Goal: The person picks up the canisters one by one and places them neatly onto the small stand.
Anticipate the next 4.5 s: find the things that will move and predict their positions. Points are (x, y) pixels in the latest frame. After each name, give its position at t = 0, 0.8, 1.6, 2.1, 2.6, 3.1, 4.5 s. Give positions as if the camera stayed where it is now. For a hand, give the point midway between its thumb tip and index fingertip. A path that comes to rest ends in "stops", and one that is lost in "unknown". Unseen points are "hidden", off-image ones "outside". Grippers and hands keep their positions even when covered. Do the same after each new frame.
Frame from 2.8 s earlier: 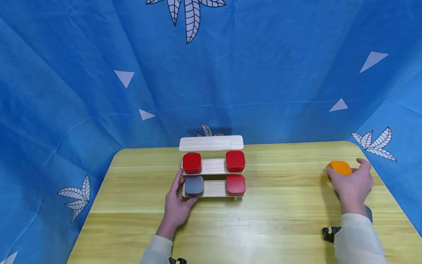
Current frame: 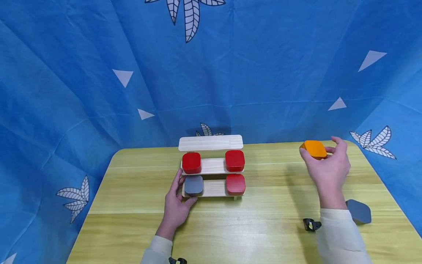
orange canister: (313, 150) (301, 146) (285, 143) (276, 142) (265, 139) (254, 137) (222, 135)
right hand: (318, 142) (305, 138) (288, 135) (279, 134) (267, 131) (256, 130) (222, 128)

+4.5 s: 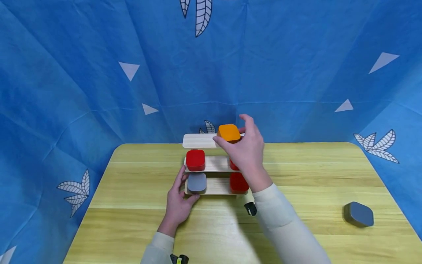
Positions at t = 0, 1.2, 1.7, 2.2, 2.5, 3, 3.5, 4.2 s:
orange canister: (229, 133) (199, 132) (194, 133) stops
right hand: (229, 126) (197, 126) (194, 128) (193, 129) (194, 128) (198, 127) (207, 128) (221, 132)

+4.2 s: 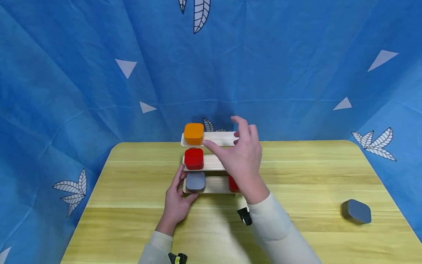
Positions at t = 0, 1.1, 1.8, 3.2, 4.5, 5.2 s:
right hand: (220, 130) (241, 133) (258, 142) (286, 154) (325, 174) (340, 185)

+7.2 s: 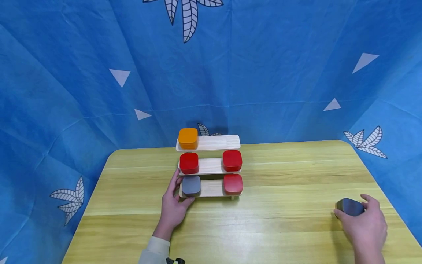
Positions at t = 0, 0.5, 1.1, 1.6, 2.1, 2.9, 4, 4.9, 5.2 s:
black canister: (350, 208) (350, 207) (344, 203) (340, 197) (336, 190) (321, 177) (300, 165) (288, 157) (284, 154)
right hand: (349, 201) (348, 202) (342, 196) (339, 188) (332, 182) (315, 169) (295, 158) (285, 152) (281, 149)

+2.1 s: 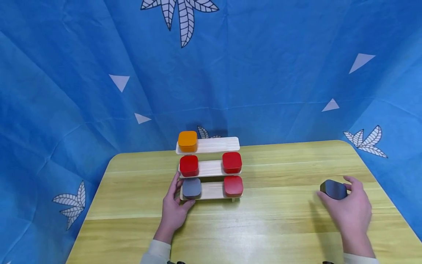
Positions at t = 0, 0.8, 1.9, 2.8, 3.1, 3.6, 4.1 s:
black canister: (333, 190) (315, 177) (295, 166) (285, 159) (281, 157) (270, 151) (259, 146)
right hand: (333, 183) (314, 169) (295, 159) (284, 153) (280, 150) (269, 145) (258, 141)

